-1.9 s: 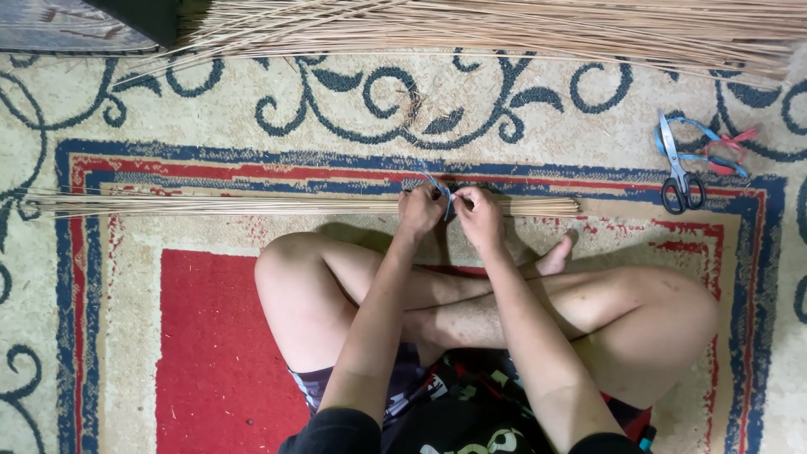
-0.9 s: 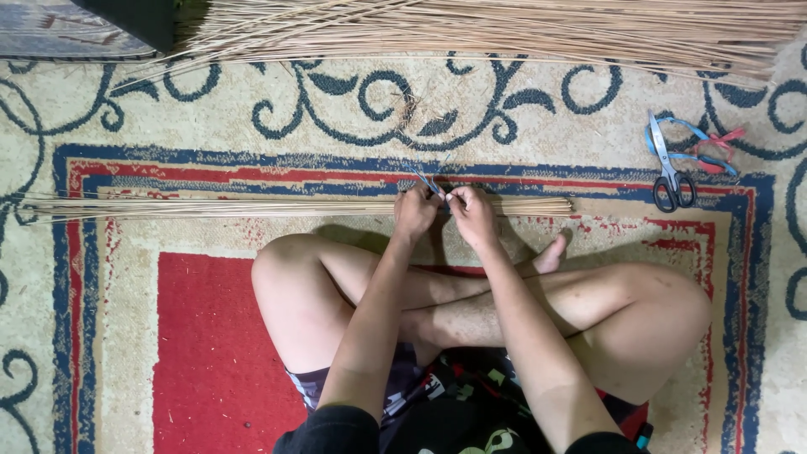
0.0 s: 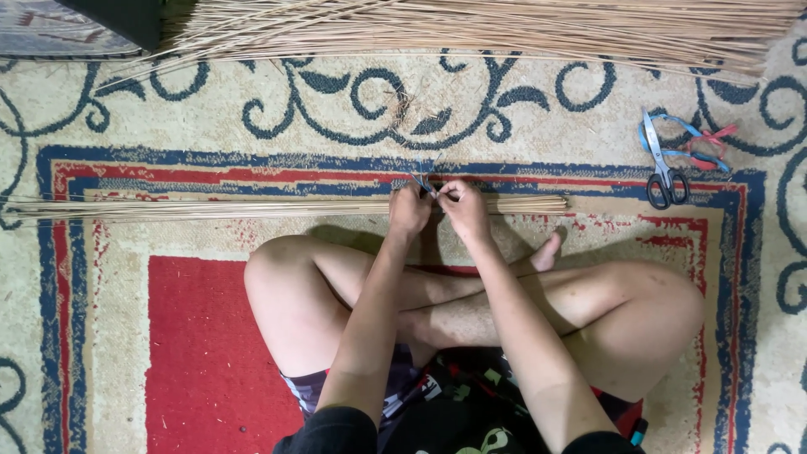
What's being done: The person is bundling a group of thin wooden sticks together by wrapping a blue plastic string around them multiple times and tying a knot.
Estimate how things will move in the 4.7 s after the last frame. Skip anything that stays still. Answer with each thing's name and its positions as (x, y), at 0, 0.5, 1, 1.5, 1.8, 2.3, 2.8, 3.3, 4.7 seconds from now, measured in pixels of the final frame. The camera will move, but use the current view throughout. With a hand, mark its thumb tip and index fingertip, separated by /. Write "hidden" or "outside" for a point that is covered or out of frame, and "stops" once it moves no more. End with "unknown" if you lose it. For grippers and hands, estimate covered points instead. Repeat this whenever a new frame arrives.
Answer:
bundle of thin wooden sticks: (295, 208) (289, 207) (288, 206) (285, 206) (283, 207) (279, 206) (281, 208) (284, 206) (293, 206)
blue plastic string: (429, 188) (430, 186) (434, 190) (430, 186) (430, 187) (439, 193) (440, 197) stops
left hand: (431, 195)/(431, 198) (434, 193)/(434, 193) (437, 197)/(435, 198) (435, 194)/(434, 195) (435, 195)/(435, 193) (432, 193)/(431, 194) (425, 190)/(425, 192) (425, 195)/(415, 155) (434, 191)/(429, 195)
right hand: (438, 196)/(441, 195) (444, 201)/(443, 196) (435, 212)/(446, 204) (439, 201)/(441, 199) (441, 203)/(446, 201) (442, 208)/(449, 209) (443, 213)/(449, 215) (439, 218)/(450, 213) (438, 217)/(446, 219)

